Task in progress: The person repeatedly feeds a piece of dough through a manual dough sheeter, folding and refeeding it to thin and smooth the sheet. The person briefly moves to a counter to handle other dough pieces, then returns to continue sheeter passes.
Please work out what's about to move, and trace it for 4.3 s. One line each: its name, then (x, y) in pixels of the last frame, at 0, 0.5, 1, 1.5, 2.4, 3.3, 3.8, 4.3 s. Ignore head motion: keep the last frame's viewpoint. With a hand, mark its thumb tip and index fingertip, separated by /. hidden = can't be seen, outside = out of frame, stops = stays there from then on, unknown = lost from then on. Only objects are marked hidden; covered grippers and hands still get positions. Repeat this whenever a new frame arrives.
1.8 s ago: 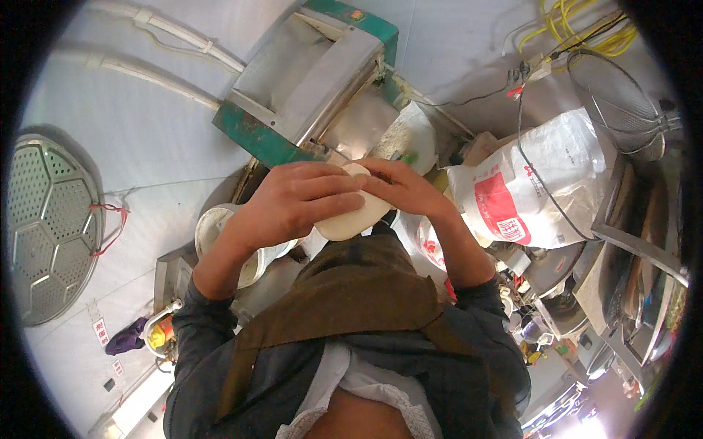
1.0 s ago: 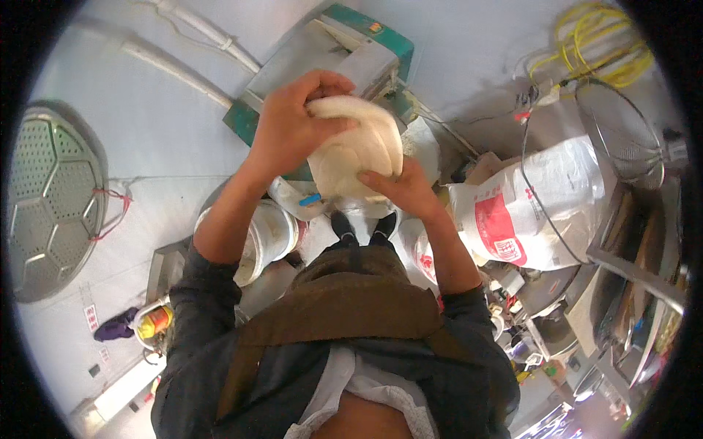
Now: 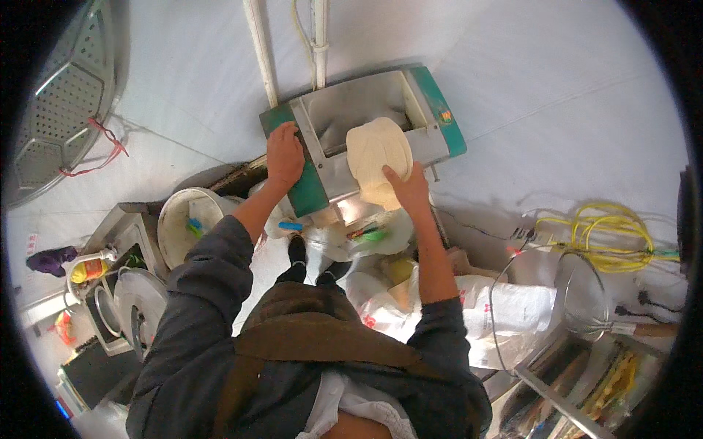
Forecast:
pale dough sheet: (379, 160) (380, 162) (394, 162) (364, 112) (392, 133) (398, 227) (366, 113) (359, 111)
right hand: (386, 168)/(401, 165) (380, 201)/(385, 194) (401, 151)/(398, 148) (392, 75)/(373, 78) (403, 172)/(389, 163) (400, 217)/(408, 211) (405, 100)/(399, 90) (385, 111)/(387, 99)

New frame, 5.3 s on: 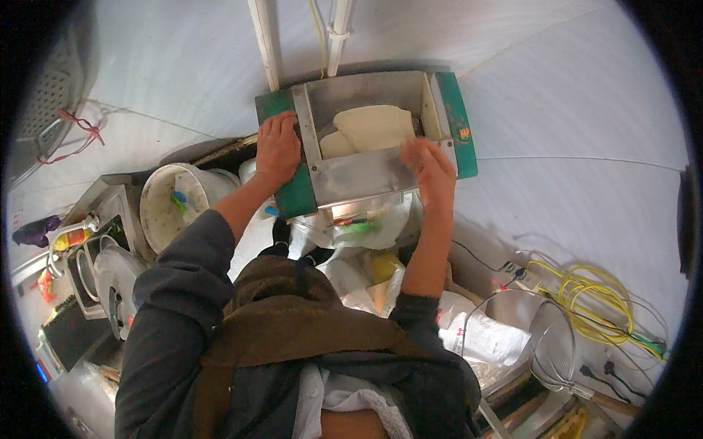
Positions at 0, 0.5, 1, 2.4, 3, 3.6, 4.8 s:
pale dough sheet: (370, 130) (370, 130) (381, 221) (372, 118) (382, 139) (382, 139) (385, 96)
right hand: (424, 153)/(419, 144) (397, 175)/(386, 162) (379, 194)/(383, 189) (397, 118)/(412, 109) (394, 192)/(385, 184) (394, 176)/(382, 164) (400, 88)/(410, 81)

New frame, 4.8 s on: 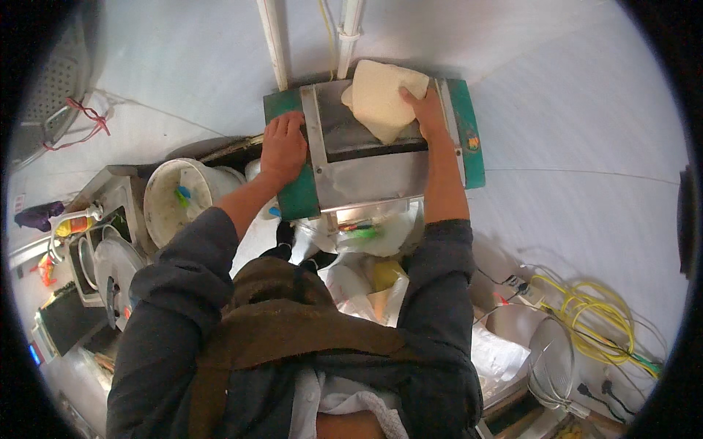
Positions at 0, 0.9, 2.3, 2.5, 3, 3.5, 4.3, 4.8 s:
pale dough sheet: (384, 99) (379, 134) (359, 253) (373, 247) (383, 100) (382, 138) (382, 138) (356, 214)
right hand: (400, 91)/(410, 83) (405, 212)/(396, 209) (361, 242)/(369, 234) (388, 232)/(397, 198) (396, 90)/(400, 86) (406, 128)/(412, 123) (397, 178)/(386, 166) (390, 187)/(382, 177)

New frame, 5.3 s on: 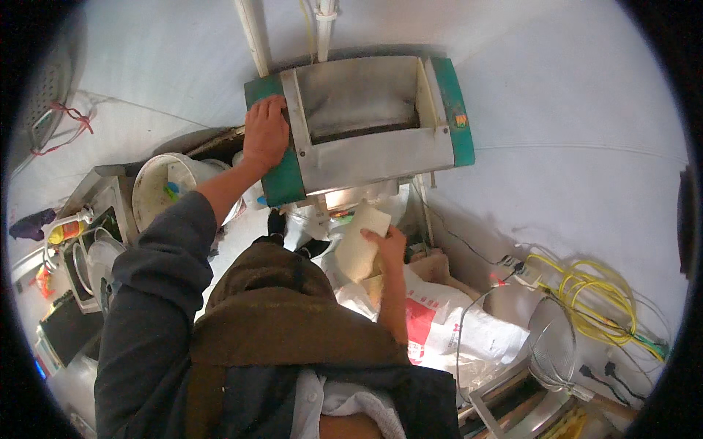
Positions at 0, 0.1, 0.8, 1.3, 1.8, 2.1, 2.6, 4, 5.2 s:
pale dough sheet: (361, 243) (368, 241) (366, 99) (373, 122) (373, 122) (373, 122) (368, 200) (362, 112) (349, 196)
right hand: (365, 232)/(371, 222) (380, 236)/(385, 216) (384, 100)/(389, 86) (415, 173)/(409, 165) (398, 167)/(388, 157) (399, 165)/(383, 151) (377, 187)/(380, 184) (393, 116)/(402, 106) (380, 179)/(376, 174)

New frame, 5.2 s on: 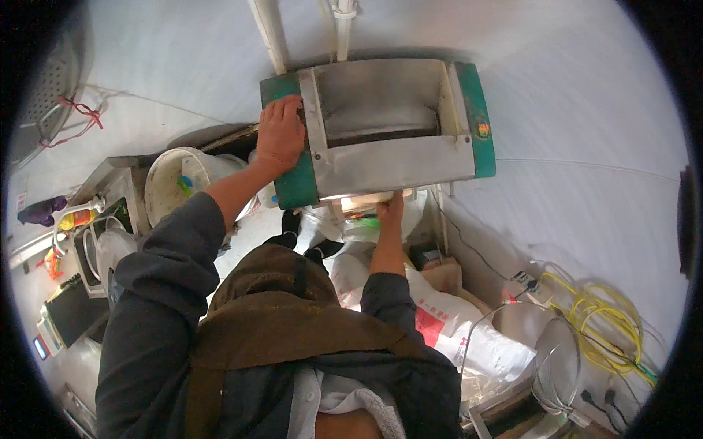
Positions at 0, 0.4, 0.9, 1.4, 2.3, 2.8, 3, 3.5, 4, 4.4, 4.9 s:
pale dough sheet: (369, 201) (368, 250) (401, 82) (395, 113) (405, 139) (374, 199) (375, 227) (421, 67) (386, 116) (388, 133) (388, 133)
right hand: (402, 186)/(399, 181) (376, 240)/(384, 232) (426, 66)/(434, 66) (417, 107)/(440, 101) (412, 171)/(401, 159) (399, 193)/(398, 191) (390, 218)/(395, 217) (459, 62)/(452, 64) (395, 112)/(416, 108) (456, 194)/(447, 186) (376, 172)/(387, 159)

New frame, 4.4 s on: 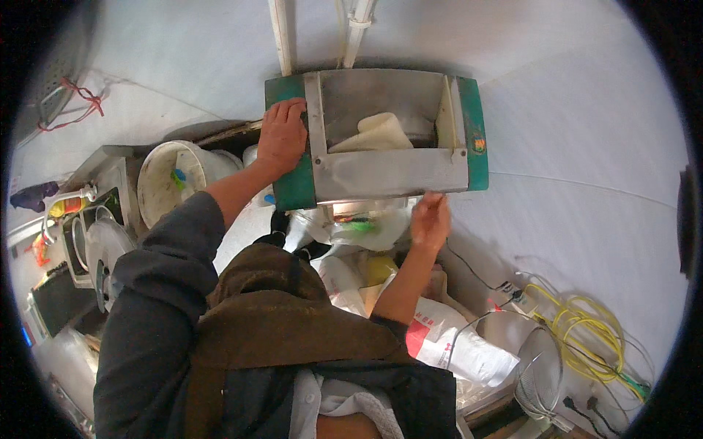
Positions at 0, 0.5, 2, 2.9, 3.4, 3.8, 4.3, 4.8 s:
pale dough sheet: (376, 134) (376, 134) (389, 101) (392, 140) (392, 140) (359, 205) (371, 256) (387, 91)
right hand: (441, 198)/(433, 191) (361, 175)/(373, 163) (405, 90)/(413, 92) (399, 195)/(392, 189) (400, 177)/(388, 162) (389, 190)/(385, 183) (393, 246)/(393, 221) (410, 78)/(419, 80)

